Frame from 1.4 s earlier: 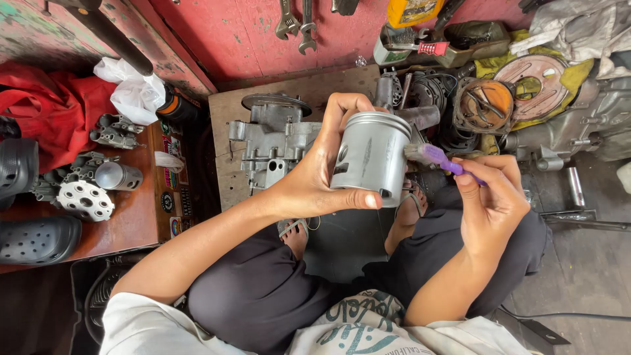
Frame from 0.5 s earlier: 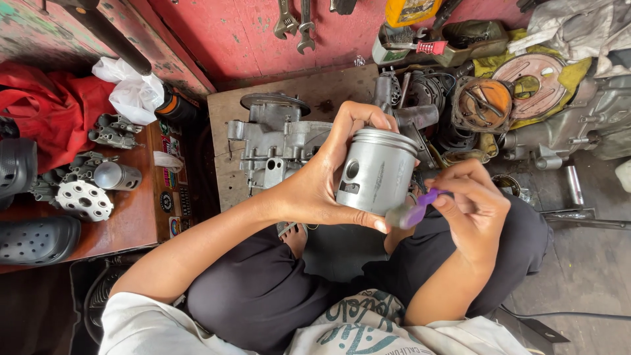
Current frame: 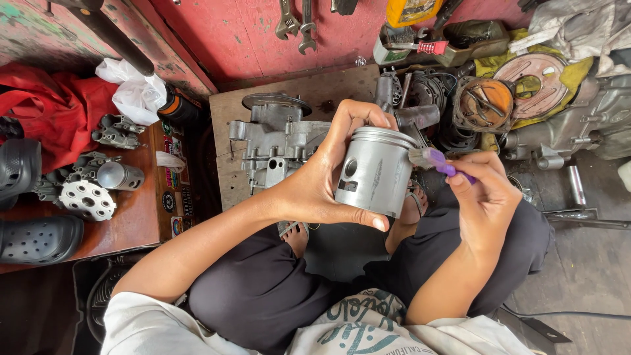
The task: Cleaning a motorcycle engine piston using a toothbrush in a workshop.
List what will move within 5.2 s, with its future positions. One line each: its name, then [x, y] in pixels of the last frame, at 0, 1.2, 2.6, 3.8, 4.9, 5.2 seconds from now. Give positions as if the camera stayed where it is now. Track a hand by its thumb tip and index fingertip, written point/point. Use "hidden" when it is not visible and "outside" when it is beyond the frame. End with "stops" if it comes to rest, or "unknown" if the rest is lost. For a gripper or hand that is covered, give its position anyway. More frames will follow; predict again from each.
silver engine piston: [376, 172] [375, 170] [380, 160] [379, 158] [377, 159] [375, 163]
purple toothbrush: [447, 168] [430, 195] [442, 167] [439, 188] [437, 193] [436, 184]
left hand: [383, 227]/[384, 129] [382, 231]/[384, 129] [371, 196]/[395, 110] [386, 217]/[392, 115] [397, 205]/[391, 120] [382, 175]/[398, 125]
right hand: [451, 173]/[450, 166] [436, 192]/[432, 186] [447, 174]/[443, 177] [441, 195]/[442, 190] [442, 196]/[440, 188] [443, 188]/[446, 180]

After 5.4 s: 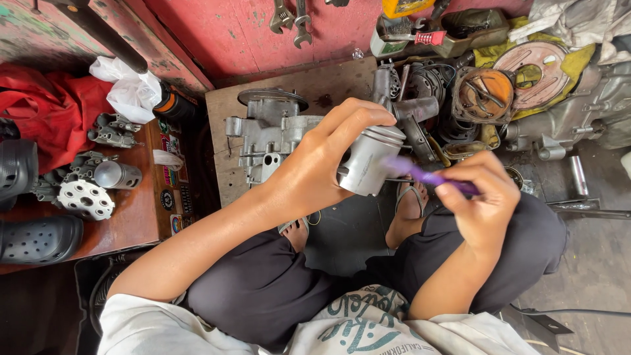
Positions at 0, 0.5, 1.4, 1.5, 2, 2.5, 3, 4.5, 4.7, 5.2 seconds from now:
silver engine piston: [370, 160] [372, 164] [366, 169] [365, 172] [363, 170] [364, 168] [364, 168] [372, 168] [374, 168] [376, 165]
purple toothbrush: [431, 178] [438, 185] [421, 196] [435, 180] [429, 185] [415, 203] [422, 195] [444, 186] [427, 215] [439, 212]
left hand: [375, 166]/[392, 125] [372, 181]/[393, 130] [333, 180]/[387, 140] [332, 180]/[388, 138] [340, 178]/[384, 140] [359, 181]/[381, 139] [339, 179]/[382, 139] [385, 212]/[393, 134] [393, 216]/[396, 134] [382, 224]/[398, 123]
right hand: [438, 181]/[443, 175] [446, 188]/[454, 185] [428, 198]/[442, 191] [443, 184]/[460, 184] [433, 192]/[451, 190] [420, 211]/[438, 204] [423, 203]/[442, 199] [443, 197]/[463, 190] [429, 226]/[444, 212] [440, 222]/[459, 210]

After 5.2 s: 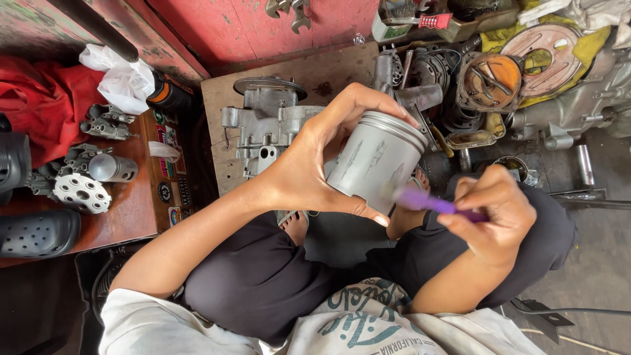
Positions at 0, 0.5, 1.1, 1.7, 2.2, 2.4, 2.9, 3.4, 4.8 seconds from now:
silver engine piston: [377, 162] [378, 168] [381, 169] [380, 162] [375, 152] [373, 149] [372, 143] [370, 147] [371, 151]
purple toothbrush: [442, 206] [452, 186] [425, 229] [446, 188] [432, 189] [429, 189] [427, 197] [425, 159] [432, 201]
left hand: [382, 225]/[401, 116] [385, 232]/[403, 123] [386, 228]/[406, 127] [390, 225]/[403, 118] [392, 212]/[393, 110] [392, 210]/[389, 110] [391, 202]/[383, 103] [390, 205]/[383, 111] [389, 206]/[409, 99]
right hand: [443, 216]/[463, 204] [453, 202]/[474, 196] [435, 233]/[446, 216] [448, 204]/[468, 195] [433, 203]/[453, 194] [430, 205]/[451, 196] [425, 211]/[445, 199] [424, 186]/[443, 179] [431, 212]/[447, 203]

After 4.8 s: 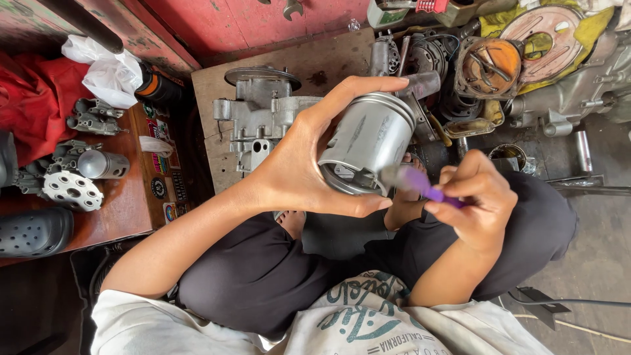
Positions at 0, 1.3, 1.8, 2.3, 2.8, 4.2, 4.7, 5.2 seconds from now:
silver engine piston: [367, 143] [357, 134] [354, 134] [353, 130] [351, 125] [355, 133] [353, 134] [354, 142]
purple toothbrush: [430, 192] [416, 168] [415, 157] [412, 159] [408, 157] [406, 154] [401, 158] [382, 166]
left hand: [386, 200]/[406, 87] [384, 184]/[382, 92] [384, 184]/[380, 92] [386, 179]/[375, 87] [384, 170]/[372, 84] [373, 179]/[383, 94] [364, 171]/[383, 97] [345, 185]/[377, 113]
right hand: [429, 204]/[445, 194] [417, 188]/[430, 185] [416, 180]/[431, 178] [413, 187]/[429, 184] [411, 182]/[428, 183] [425, 157]/[421, 148] [426, 150]/[418, 148] [409, 160]/[396, 155]

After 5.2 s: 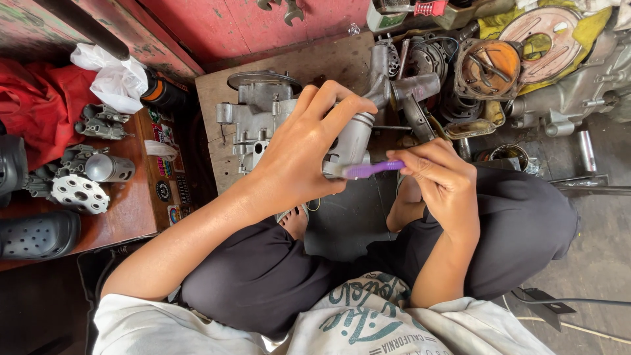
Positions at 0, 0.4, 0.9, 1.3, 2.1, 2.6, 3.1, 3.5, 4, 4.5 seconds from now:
purple toothbrush: [380, 167] [378, 169] [401, 143] [403, 141] [416, 144] [415, 175] [408, 180] [404, 180] [407, 180] [425, 146]
left hand: [344, 185]/[373, 114] [334, 189]/[360, 118] [340, 190]/[365, 120] [345, 187]/[370, 115] [359, 184]/[382, 114] [388, 199]/[393, 103] [384, 198]/[386, 100] [382, 194]/[382, 98] [377, 187]/[383, 96] [387, 198]/[386, 100]
right hand: [406, 161]/[394, 156] [403, 166]/[388, 159] [418, 151]/[410, 140] [422, 151]/[415, 141] [432, 153]/[424, 143] [426, 172]/[419, 165] [417, 180]/[410, 167] [414, 183]/[407, 169] [419, 174]/[410, 165] [434, 163]/[427, 156]

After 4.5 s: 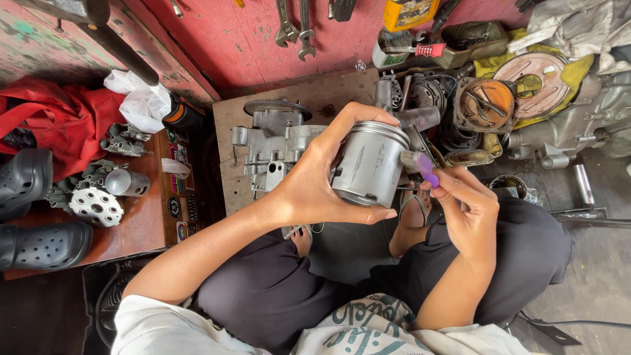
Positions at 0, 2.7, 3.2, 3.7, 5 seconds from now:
silver engine piston: [370, 165] [382, 175] [396, 174] [402, 162] [363, 145]
purple toothbrush: [426, 170] [428, 138] [441, 139] [463, 121] [424, 166]
right hand: [435, 186]/[428, 179] [400, 206]/[402, 154] [417, 208]/[412, 154] [418, 194]/[420, 144] [449, 171]/[430, 145]

